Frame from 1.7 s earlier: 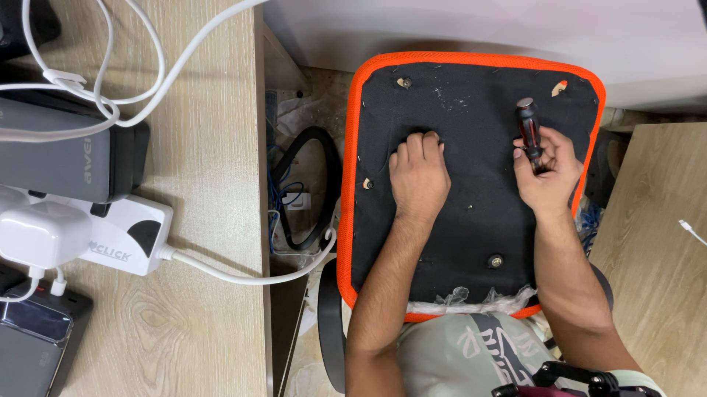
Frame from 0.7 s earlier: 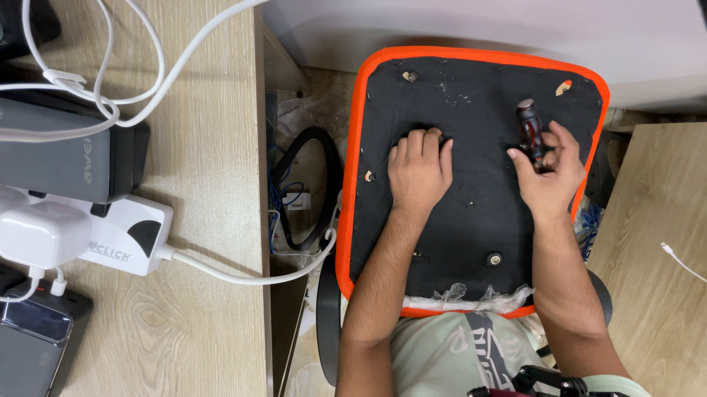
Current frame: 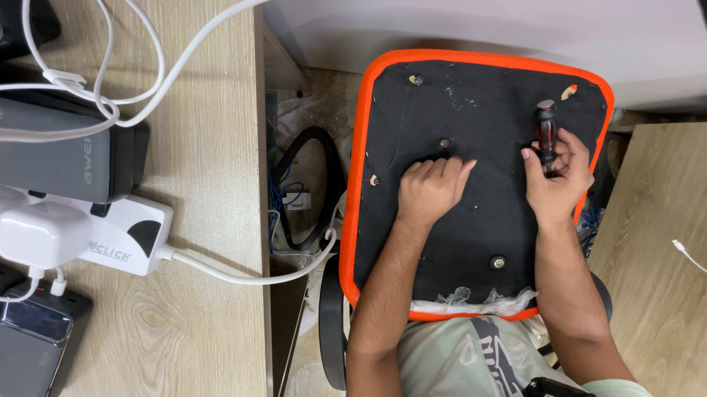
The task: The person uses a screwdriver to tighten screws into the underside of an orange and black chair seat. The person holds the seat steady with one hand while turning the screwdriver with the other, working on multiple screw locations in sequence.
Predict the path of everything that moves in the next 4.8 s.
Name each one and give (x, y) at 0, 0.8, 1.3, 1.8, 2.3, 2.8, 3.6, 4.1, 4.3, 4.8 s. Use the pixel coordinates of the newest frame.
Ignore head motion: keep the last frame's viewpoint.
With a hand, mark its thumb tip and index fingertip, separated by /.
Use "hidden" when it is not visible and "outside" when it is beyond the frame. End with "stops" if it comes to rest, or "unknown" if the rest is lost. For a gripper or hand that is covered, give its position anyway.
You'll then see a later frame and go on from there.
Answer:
red and black screwdriver: (546, 132) (544, 132) (544, 134) (545, 132) (545, 131) (554, 135) (651, 154) (657, 125) (651, 113) (630, 148)
left hand: (472, 162)/(450, 175) (471, 174)/(450, 162) (455, 159)/(440, 159) (451, 198)/(443, 188) (470, 183)/(460, 182) (529, 161)/(535, 139) (526, 153)/(527, 138) stops
right hand: (528, 149)/(561, 130) (525, 154)/(566, 132) (524, 157)/(563, 132) (523, 155)/(567, 130) (521, 155)/(568, 129) (536, 158)/(577, 134) (645, 156)/(637, 144) (639, 113)/(666, 107) (621, 102)/(645, 91) (576, 137)/(590, 128)

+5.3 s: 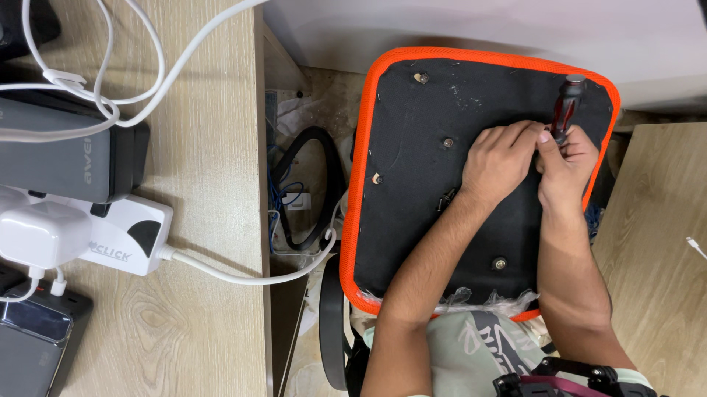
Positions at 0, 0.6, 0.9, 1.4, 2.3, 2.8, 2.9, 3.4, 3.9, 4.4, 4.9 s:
red and black screwdriver: (566, 110) (597, 63) (594, 58) (601, 56) (600, 56) (588, 65) (586, 66) (583, 66) (593, 64) stops
left hand: (533, 135)/(538, 124) (535, 147)/(536, 133) (537, 149)/(536, 136) (534, 153)/(533, 141) (532, 154)/(531, 144) (528, 158)/(527, 144) (527, 159)/(526, 145) (526, 161)/(525, 148) stops
right hand: (543, 133)/(546, 136) (579, 89)/(580, 90) (579, 90)/(580, 86) (588, 84)/(584, 86) (584, 86)/(585, 88) (574, 92)/(572, 93) (574, 93)/(573, 92) (571, 94)/(571, 94) (569, 89)/(578, 97) (563, 88)/(580, 94) (573, 89)/(580, 98)

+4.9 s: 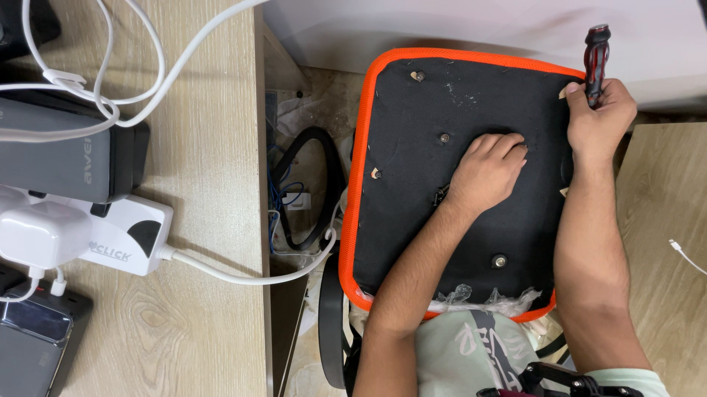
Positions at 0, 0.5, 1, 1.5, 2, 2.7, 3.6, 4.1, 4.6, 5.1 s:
red and black screwdriver: (595, 66) (595, 66) (597, 68) (597, 68) (590, 69) (588, 74) (658, 134) (550, 163) (514, 157) (495, 154)
left hand: (523, 162)/(522, 150) (524, 163)/(522, 150) (525, 164)/(523, 150) (524, 163)/(522, 150) (525, 164)/(523, 150) (521, 165)/(520, 152) (483, 145)/(480, 108) (459, 142)/(462, 105) (460, 147)/(464, 110) (454, 136)/(465, 117)
right hand: (574, 90)/(581, 99) (571, 87)/(577, 95) (569, 93)/(580, 97) (564, 99)/(579, 92) (565, 98)/(582, 94) (568, 97)/(581, 101) (637, 131)/(651, 111) (514, 165)/(529, 145) (477, 159)/(486, 136) (459, 156)/(475, 137)

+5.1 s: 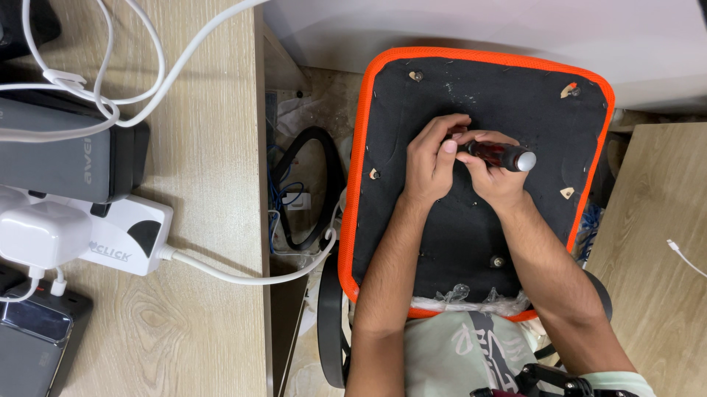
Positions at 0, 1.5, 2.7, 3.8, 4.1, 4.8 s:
left hand: (454, 135)/(465, 117) (456, 139)/(456, 130) (457, 138)/(458, 123) (462, 138)/(463, 123) stops
right hand: (459, 155)/(475, 137) (456, 145)/(457, 135) (448, 149)/(458, 140) stops

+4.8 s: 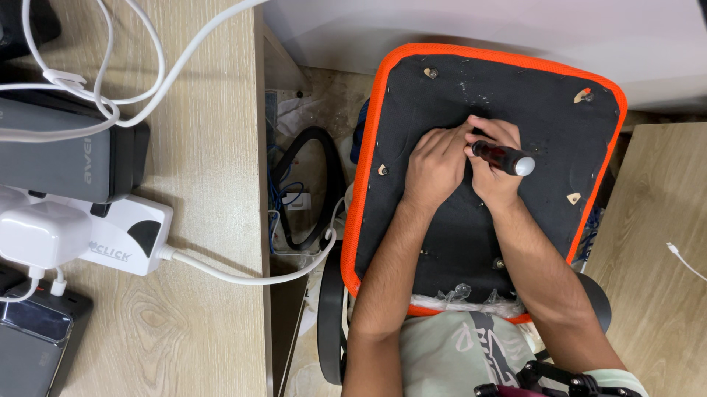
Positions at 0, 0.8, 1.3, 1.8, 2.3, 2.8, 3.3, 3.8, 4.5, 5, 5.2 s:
red and black screwdriver: (499, 157) (505, 158) (493, 158) (494, 156) (497, 158) (494, 164) (498, 162) (497, 160) (491, 161) (492, 162) (489, 168)
right hand: (462, 148)/(464, 138) (461, 144)/(467, 139) (453, 145)/(459, 138) (456, 158)/(473, 135) (467, 158)/(473, 137) (457, 161)/(477, 142) (465, 161)/(489, 142) (467, 160)/(484, 141) (459, 157)/(475, 141) (454, 160)/(468, 138) (451, 162)/(470, 142)

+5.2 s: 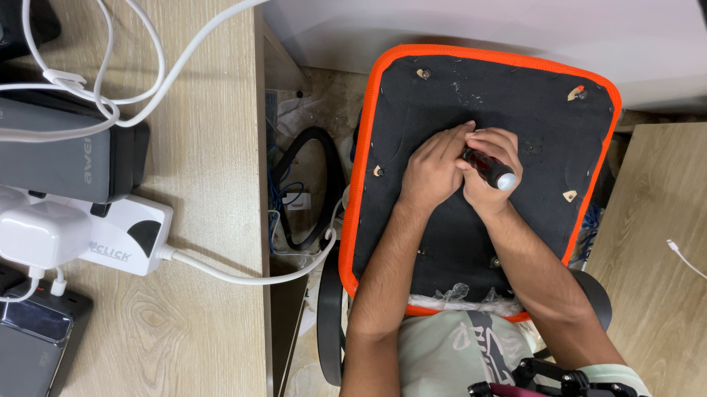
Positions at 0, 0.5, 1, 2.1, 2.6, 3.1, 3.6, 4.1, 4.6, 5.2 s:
red and black screwdriver: (488, 168) (497, 153) (491, 153) (486, 157) (500, 155) (506, 148) (506, 155) (495, 149) (510, 156) (491, 157)
left hand: (465, 144)/(470, 124) (462, 140)/(461, 133) (461, 139)/(461, 130) (461, 136)/(455, 137) stops
right hand: (450, 163)/(469, 142) (466, 158)/(480, 126) (456, 152)/(474, 137) (458, 154)/(467, 135) (468, 156)/(471, 130) (468, 151)/(478, 120) (461, 151)/(471, 122) (458, 138)/(456, 131) stops

